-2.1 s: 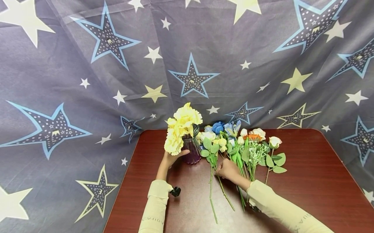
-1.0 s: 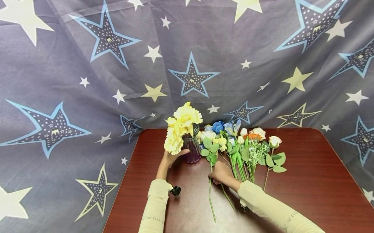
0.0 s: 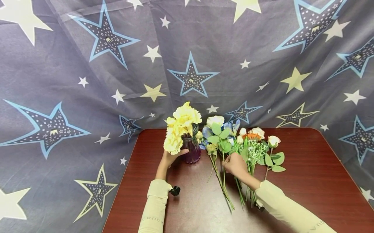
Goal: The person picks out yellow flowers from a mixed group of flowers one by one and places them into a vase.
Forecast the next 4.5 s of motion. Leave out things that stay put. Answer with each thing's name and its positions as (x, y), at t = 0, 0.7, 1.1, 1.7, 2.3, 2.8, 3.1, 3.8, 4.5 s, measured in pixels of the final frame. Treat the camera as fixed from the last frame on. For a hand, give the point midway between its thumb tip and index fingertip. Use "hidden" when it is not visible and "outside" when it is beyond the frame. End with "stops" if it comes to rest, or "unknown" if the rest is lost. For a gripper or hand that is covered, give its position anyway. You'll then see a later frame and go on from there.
white rose with leafy stem: (221, 140) (233, 140) (232, 139) (229, 139) stops
right hand: (219, 165) (232, 163) (231, 162) (228, 158) (214, 163) (210, 166) (209, 166) (211, 166) (211, 169)

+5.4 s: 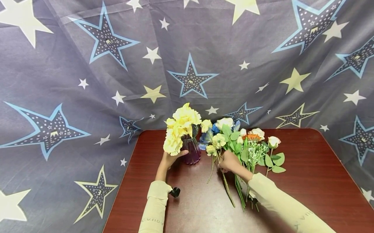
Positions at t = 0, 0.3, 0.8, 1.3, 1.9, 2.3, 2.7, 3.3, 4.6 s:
long yellow three-bloom flower stem: (220, 159) (221, 156) (225, 148) (227, 141) (230, 126) (234, 123) (235, 120) (236, 113) (236, 87)
right hand: (215, 167) (218, 163) (222, 161) (223, 157) (224, 150) (224, 146) (224, 143) (221, 136) (217, 111)

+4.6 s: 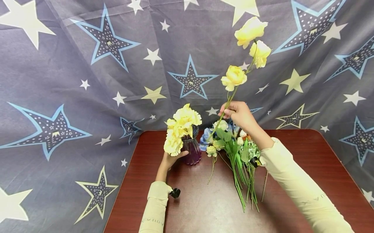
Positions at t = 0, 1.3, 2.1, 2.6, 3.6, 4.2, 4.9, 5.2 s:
long yellow three-bloom flower stem: (236, 88) (231, 76) (220, 84) (209, 91) (205, 96) (206, 98) (203, 104) (202, 106)
right hand: (217, 111) (209, 102) (201, 108) (195, 113) (192, 112) (192, 111) (190, 116) (191, 119)

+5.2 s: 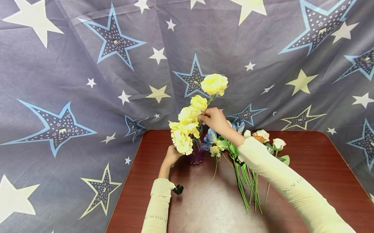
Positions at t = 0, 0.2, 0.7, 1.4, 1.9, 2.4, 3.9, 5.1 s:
long yellow three-bloom flower stem: (206, 106) (207, 107) (207, 108) (208, 107) (202, 110) stops
right hand: (195, 119) (196, 120) (196, 121) (198, 119) (193, 123) (193, 123) (194, 123) (202, 127)

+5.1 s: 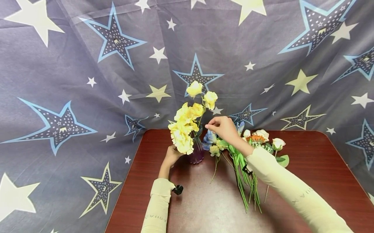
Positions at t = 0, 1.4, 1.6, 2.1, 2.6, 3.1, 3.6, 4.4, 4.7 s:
right hand: (201, 127) (210, 153) (210, 155) (211, 161) (210, 165) (209, 168) stops

